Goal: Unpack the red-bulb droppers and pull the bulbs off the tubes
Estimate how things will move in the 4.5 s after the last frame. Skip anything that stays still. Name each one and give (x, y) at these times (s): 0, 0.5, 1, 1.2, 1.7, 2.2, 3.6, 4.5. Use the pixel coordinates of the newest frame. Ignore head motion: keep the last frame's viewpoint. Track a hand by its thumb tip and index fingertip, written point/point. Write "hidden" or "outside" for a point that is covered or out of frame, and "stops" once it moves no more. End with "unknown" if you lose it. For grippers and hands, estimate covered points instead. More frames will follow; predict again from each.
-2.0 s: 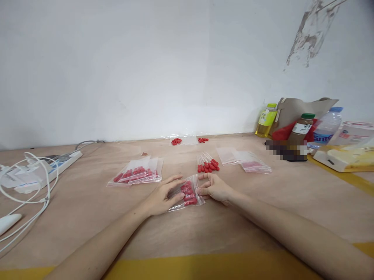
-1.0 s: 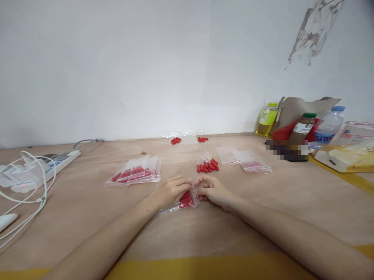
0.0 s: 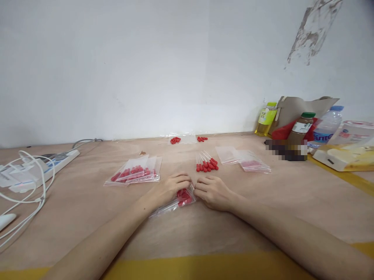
clear zip bag: (175, 200) (179, 199) (183, 191) stops
bunch of red-bulb droppers: hidden hidden hidden (185, 187) (193, 189) (199, 187) (202, 164) (202, 163)
left hand: (183, 184)/(190, 189) (185, 185)/(190, 174) (181, 198)/(187, 183) (182, 197)/(187, 182) (180, 198)/(186, 185) stops
right hand: (196, 192)/(197, 195) (194, 193)/(188, 192) (197, 202)/(193, 188) (197, 202)/(193, 190) (201, 197)/(200, 186) (202, 184)/(205, 179) (203, 166)/(197, 165) (198, 188)/(198, 187)

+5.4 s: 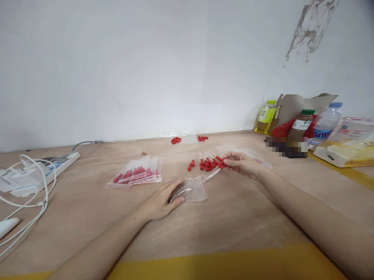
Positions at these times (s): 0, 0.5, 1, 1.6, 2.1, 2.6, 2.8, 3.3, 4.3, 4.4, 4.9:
clear zip bag: (188, 191) (187, 191) (193, 184) (207, 165) (238, 156) (233, 155) stops
clear zip bag: (254, 157) (254, 157) (254, 157) (254, 157) (254, 161) (254, 163) (251, 163) (249, 135) (182, 193) (182, 193) (181, 196)
small bunch of red-bulb droppers: (217, 169) (200, 157) (199, 161) (198, 161) (198, 161) hidden hidden hidden hidden hidden hidden
left hand: (182, 199)/(186, 180) (183, 204)/(192, 190) unknown
right hand: (224, 162)/(224, 160) (200, 156)/(196, 155) (197, 165)/(201, 169) (219, 153)/(221, 155) (236, 161)/(237, 160) (255, 153)/(253, 156) (251, 154)/(250, 157) (251, 137)/(246, 136) (193, 187)/(199, 173) (192, 188)/(198, 173) (191, 188)/(197, 177)

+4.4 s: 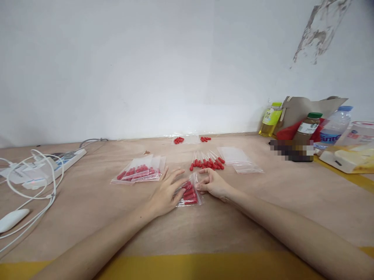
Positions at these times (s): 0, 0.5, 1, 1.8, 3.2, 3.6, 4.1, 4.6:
clear zip bag: (183, 192) (183, 195) (180, 196) (183, 193) (186, 185) stops
left hand: (182, 189)/(190, 181) (194, 185)/(198, 185) (189, 183)/(192, 188) (190, 204)/(198, 183) (191, 193)/(193, 172) (190, 194)/(193, 174) stops
right hand: (193, 187)/(200, 174) (193, 188)/(199, 177) (198, 188)/(195, 192) (204, 192)/(194, 192) (197, 196)/(196, 187) (199, 188)/(192, 186) (200, 188)/(196, 184) (204, 183)/(202, 179)

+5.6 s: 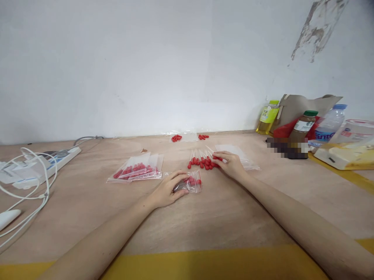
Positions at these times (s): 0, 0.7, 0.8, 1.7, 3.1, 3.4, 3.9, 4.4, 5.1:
red-bulb dropper: hidden hidden hidden hidden (222, 145) (219, 155) (218, 158) (217, 156) hidden
red-bulb dropper: hidden hidden hidden hidden (199, 182) (199, 182) (199, 182) (200, 179) (214, 157)
right hand: (215, 160)/(211, 157) (214, 161)/(212, 151) (214, 162)/(213, 151) (214, 161)/(212, 160) (227, 148)/(229, 146) (222, 157)/(221, 155) (220, 157)/(218, 157) (208, 178)/(210, 176) (216, 158)/(217, 158)

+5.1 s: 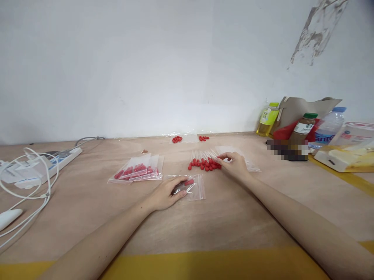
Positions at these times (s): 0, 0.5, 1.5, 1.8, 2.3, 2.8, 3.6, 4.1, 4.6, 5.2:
clear zip bag: (186, 187) (186, 188) (188, 186) (189, 187) (189, 189) (190, 191) (235, 155) stops
clear zip bag: (132, 167) (132, 167) (132, 167) (132, 167) (132, 167) (132, 167) (132, 167) (134, 166) (136, 166) (188, 182)
red-bulb dropper: (185, 184) (185, 184) (209, 161) (211, 154) (208, 158) (206, 159) hidden hidden hidden hidden
right hand: (217, 159)/(217, 159) (202, 180)/(203, 182) (218, 154)/(220, 154) (213, 157)/(215, 156) (203, 163)/(204, 164) (199, 178)/(206, 179) (243, 150)/(242, 152) (244, 155)/(245, 159) (240, 156)/(242, 160) (215, 182)/(212, 169)

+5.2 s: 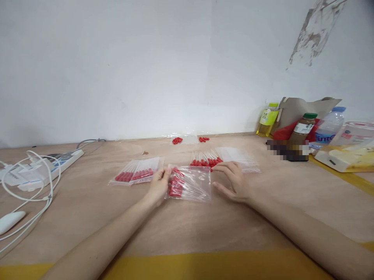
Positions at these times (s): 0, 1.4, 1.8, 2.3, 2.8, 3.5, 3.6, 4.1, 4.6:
clear zip bag: (188, 184) (207, 200) (206, 206) (203, 211) (204, 194) (204, 190) (204, 190) (203, 190) (200, 190)
small bunch of red-bulb droppers: hidden hidden hidden hidden hidden hidden hidden (193, 188) (181, 183)
left hand: (174, 167)/(174, 173) (194, 194)/(189, 191) (189, 195)/(188, 192) (192, 192)/(187, 190) (188, 187)/(192, 186) (191, 188)/(198, 183) (192, 191)/(200, 181) (188, 188)/(192, 193) (177, 183)/(178, 186)
right hand: (215, 183)/(212, 170) (192, 186)/(184, 189) (191, 188)/(188, 194) (191, 188)/(188, 193) (208, 195)/(205, 185) (212, 196)/(201, 190) (212, 197)/(202, 190) (214, 199)/(205, 189) (215, 200)/(207, 191)

